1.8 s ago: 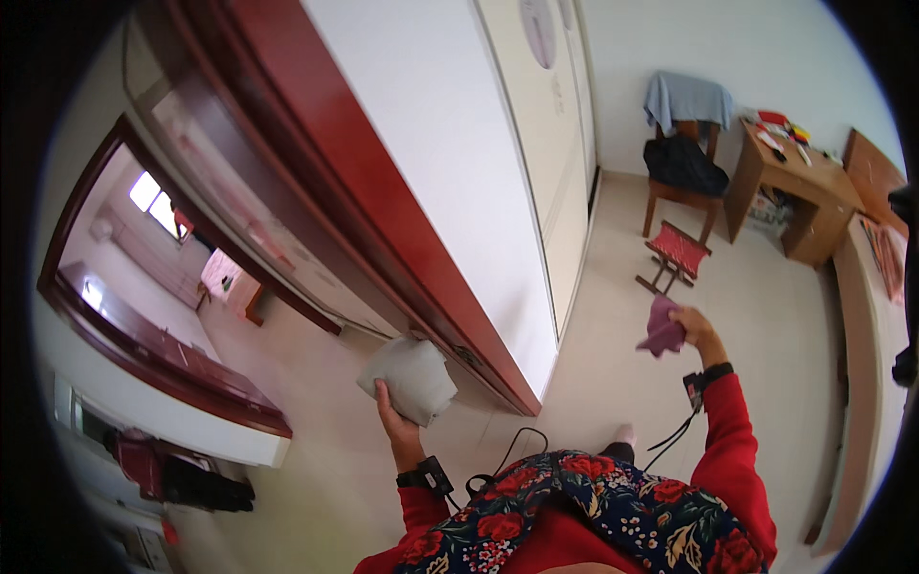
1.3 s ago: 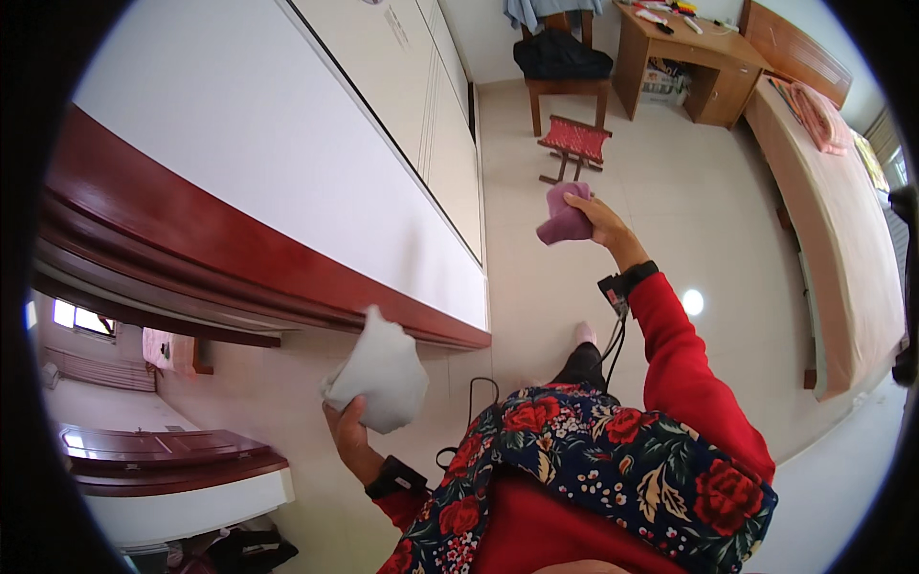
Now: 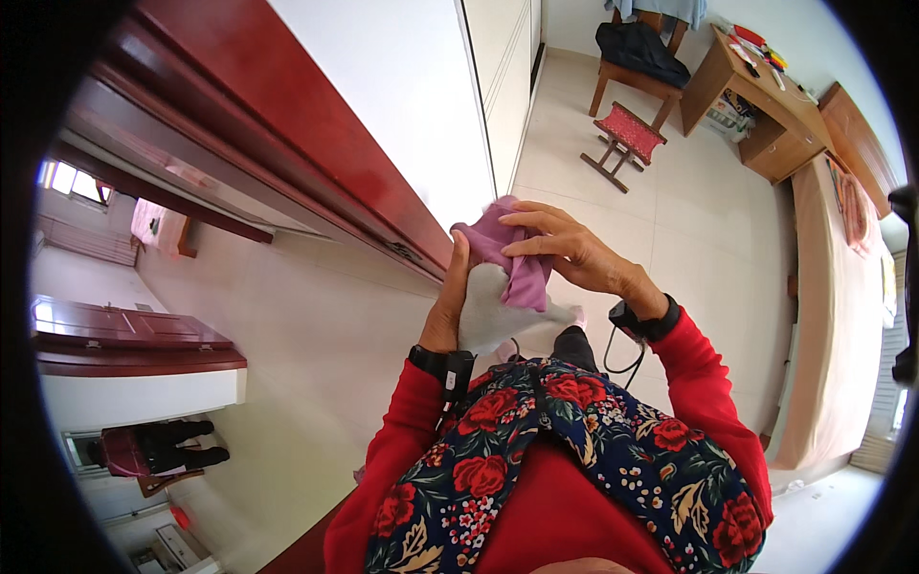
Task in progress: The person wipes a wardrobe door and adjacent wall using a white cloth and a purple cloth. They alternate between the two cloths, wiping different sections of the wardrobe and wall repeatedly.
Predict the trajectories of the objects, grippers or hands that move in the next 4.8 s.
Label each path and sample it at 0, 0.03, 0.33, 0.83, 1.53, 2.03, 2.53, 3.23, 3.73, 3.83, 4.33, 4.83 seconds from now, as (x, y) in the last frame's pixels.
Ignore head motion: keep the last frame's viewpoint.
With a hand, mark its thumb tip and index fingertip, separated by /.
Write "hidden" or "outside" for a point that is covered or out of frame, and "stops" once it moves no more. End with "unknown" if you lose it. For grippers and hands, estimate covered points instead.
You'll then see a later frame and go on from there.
white cloth: (498, 310) (499, 308) (496, 311) (502, 320) (519, 335) (520, 323) (476, 316) (489, 325) (479, 308) (481, 305) hidden hidden
purple cloth: (510, 251) (510, 249) (503, 243) (504, 252) (524, 266) (503, 247) (520, 275) (506, 271) (465, 244) (467, 239) hidden hidden
left hand: (463, 230)/(516, 230) (463, 233)/(514, 230) (510, 270)/(503, 229) (518, 287)/(510, 248) (519, 277)/(519, 261) (510, 257)/(523, 256) (486, 266)/(495, 266) (514, 294)/(504, 268) (470, 245)/(469, 244) (469, 242)/(469, 240) unknown
right hand: (544, 252)/(509, 249) (548, 253)/(512, 247) (557, 235)/(547, 204) (544, 255)/(540, 241) (540, 228)/(533, 209) (533, 286)/(511, 246) (536, 261)/(520, 260) (519, 284)/(497, 279) (530, 239)/(516, 232) (520, 258)/(506, 252) (715, 525)/(673, 519) (766, 567)/outside

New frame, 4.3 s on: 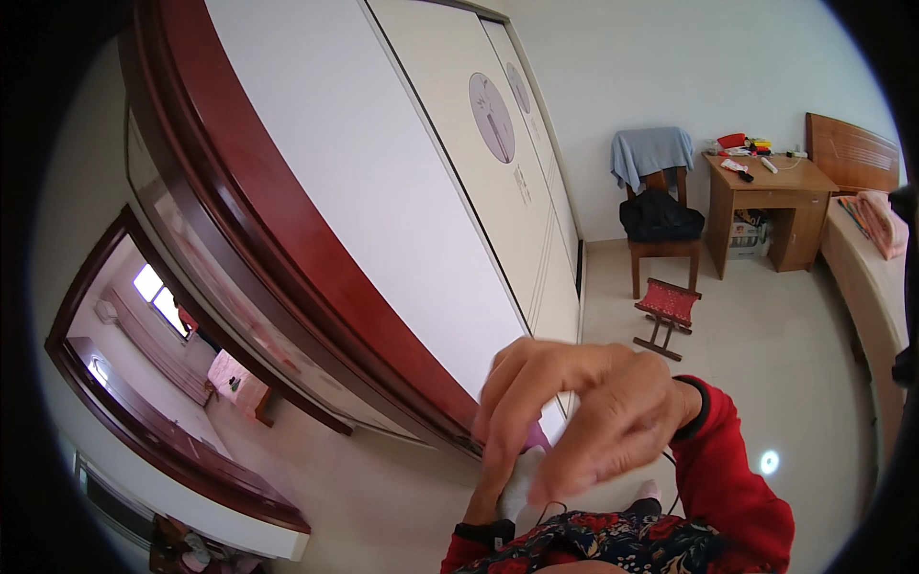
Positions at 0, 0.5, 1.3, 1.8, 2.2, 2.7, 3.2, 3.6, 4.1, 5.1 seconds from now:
white cloth: hidden hidden hidden (525, 456) (578, 391) (651, 345) (604, 212) (522, 162) (527, 211) (532, 273)
purple cloth: hidden hidden hidden (491, 408) (538, 369) (513, 392) (391, 443) (390, 434) (391, 438) (381, 450)
right hand: (585, 492)/(558, 491) (636, 518)/outside (689, 529)/outside (545, 459)/(537, 464) (589, 422)/(570, 404) (662, 332)/(641, 344) (610, 214)/(600, 214) (521, 149)/(517, 143) (422, 105)/(420, 73) (528, 259)/(529, 266)

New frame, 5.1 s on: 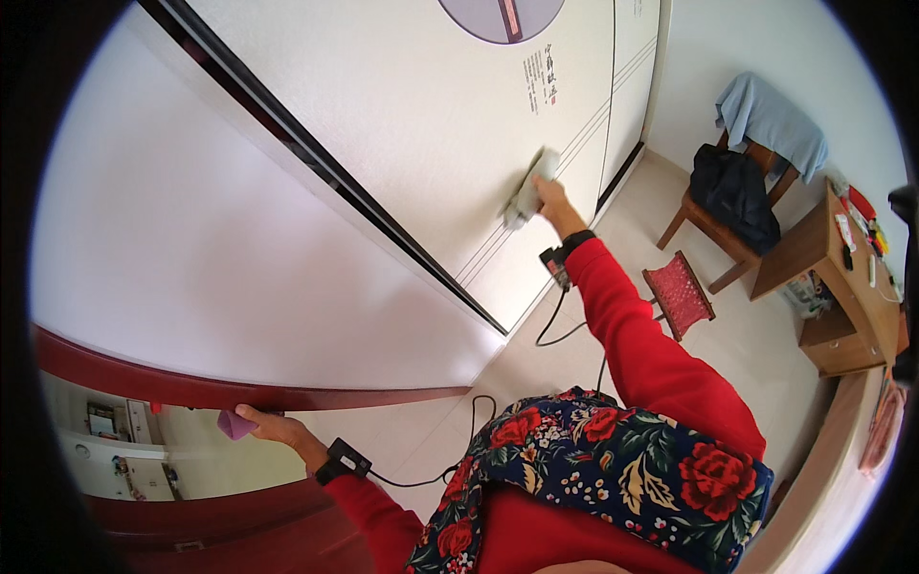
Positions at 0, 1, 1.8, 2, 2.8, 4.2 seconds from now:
white cloth: (530, 189) (454, 191) (432, 207) (446, 229) (409, 251) (354, 362)
purple cloth: (238, 422) (240, 418) (239, 406) (238, 405) (372, 422) (362, 433)
left hand: (234, 406)/(230, 400) (243, 402)/(237, 395) (243, 387)/(234, 386) (242, 387)/(238, 381) (347, 412)/(353, 410) (345, 422)/(348, 421)
right hand: (531, 171)/(533, 175) (476, 209)/(456, 185) (440, 222)/(419, 202) (446, 234)/(433, 214) (410, 258)/(390, 237) (363, 380)/(356, 380)

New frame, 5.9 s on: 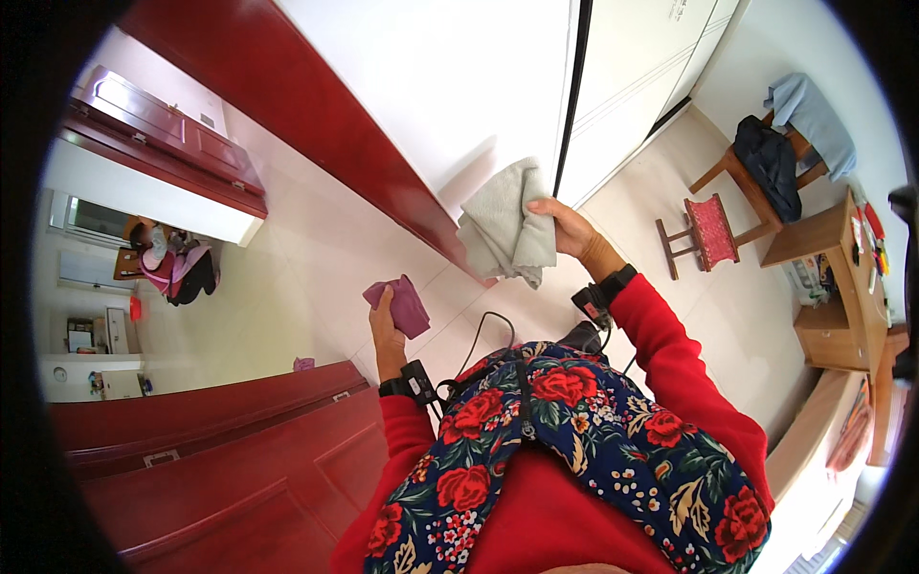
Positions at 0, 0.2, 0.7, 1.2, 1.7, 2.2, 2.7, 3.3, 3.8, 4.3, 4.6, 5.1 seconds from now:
white cloth: (507, 224) (512, 221) (540, 225) (542, 227) (526, 246) (522, 236) (512, 250) (513, 255) (502, 233) (493, 246) (494, 241) (510, 262)
purple cloth: (399, 306) (400, 306) (434, 305) (450, 305) (472, 311) (471, 315) (454, 306) (449, 308) (450, 307) (447, 308) (438, 304) (458, 314)
left hand: (389, 286)/(391, 284) (395, 286)/(395, 283) (432, 280)/(431, 264) (440, 262)/(461, 264) (484, 272)/(484, 243) (472, 275)/(480, 253) (458, 260)/(463, 240) (464, 271)/(472, 258) (461, 261)/(464, 244) (450, 256)/(457, 240) (443, 259)/(441, 224) (484, 276)/(479, 218)
right hand: (531, 202)/(508, 200) (535, 208)/(512, 196) (544, 202)/(532, 208) (563, 235)/(542, 206) (553, 259)/(528, 237) (545, 241)/(523, 217) (538, 261)/(515, 231) (549, 264)/(508, 250) (541, 208)/(522, 173) (525, 245)/(502, 201) (524, 231)/(518, 218) (500, 257)/(497, 233)

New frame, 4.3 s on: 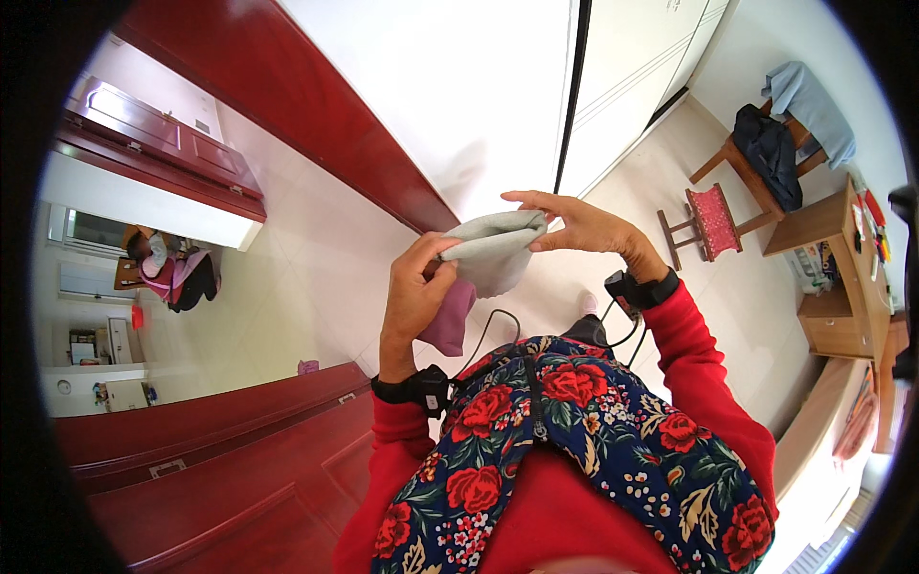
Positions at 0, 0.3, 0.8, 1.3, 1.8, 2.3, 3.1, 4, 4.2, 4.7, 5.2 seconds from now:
white cloth: (495, 250) (496, 245) (514, 266) (452, 239) (461, 263) (468, 267) (459, 256) (461, 265) (461, 257) (443, 229) (449, 225)
purple cloth: (449, 316) (440, 311) (461, 321) (427, 347) (425, 335) (427, 337) (422, 327) (421, 334) (426, 333) (435, 319) (457, 312)
left hand: (451, 261)/(458, 245) (444, 265)/(440, 228) (486, 282)/(480, 222) (439, 280)/(440, 275) (436, 279)/(434, 275) (440, 283)/(438, 277) (427, 273)/(424, 266) (425, 280)/(422, 274) (428, 280)/(426, 271) (413, 257)/(413, 244) (429, 253)/(423, 250)
right hand: (528, 248)/(504, 203) (527, 234)/(521, 220) (503, 262)/(499, 236) (747, 397)/(528, 233) (751, 531)/outside (777, 517)/outside (784, 509)/outside (751, 562)/outside (599, 451)/(535, 397) (483, 292)/(494, 286) (468, 338)/(448, 296)

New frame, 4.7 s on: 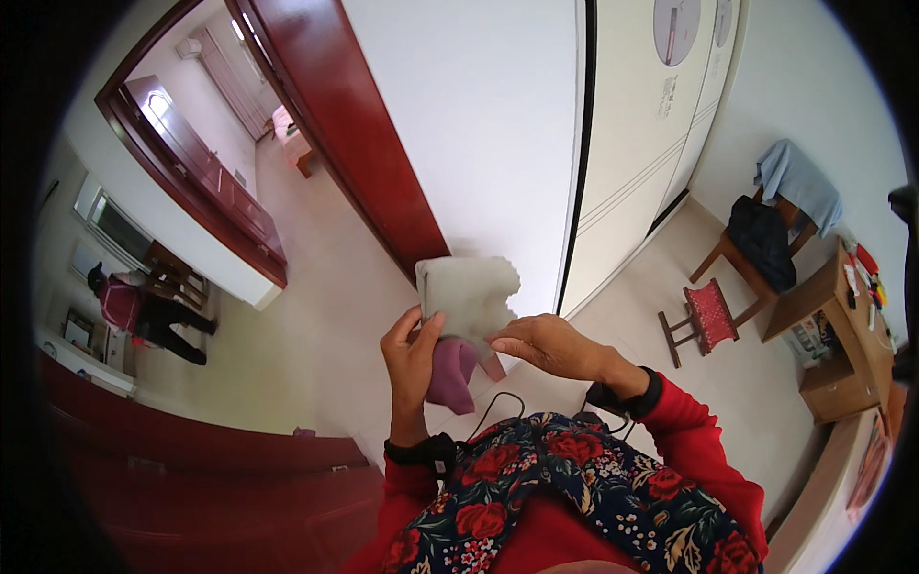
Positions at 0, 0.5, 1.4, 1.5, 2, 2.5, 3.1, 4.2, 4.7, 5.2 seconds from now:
white cloth: (467, 297) (472, 294) (478, 315) (470, 320) (446, 354) (526, 386) (505, 457) (511, 480) (464, 459) (459, 442)
purple cloth: (451, 373) (471, 368) (478, 394) (498, 387) (569, 293) (563, 312) (549, 397) (557, 417) (509, 396) (469, 363)
left hand: (439, 316)/(440, 307) (453, 314)/(448, 313) (453, 331)/(447, 322) (446, 334)/(438, 322) (422, 357)/(423, 336) (532, 364)/(532, 330) (521, 407)/(530, 393) (513, 417)/(523, 415) (466, 398)/(468, 413) (471, 381)/(481, 367)
right hand: (497, 347)/(505, 349) (480, 387)/(464, 355) (488, 377)/(485, 369) (509, 362)/(504, 356) (588, 266)/(580, 270) (594, 288)/(580, 287) (554, 390)/(541, 379) (589, 398)/(570, 384) (529, 374)/(524, 364) (474, 396)/(468, 369)

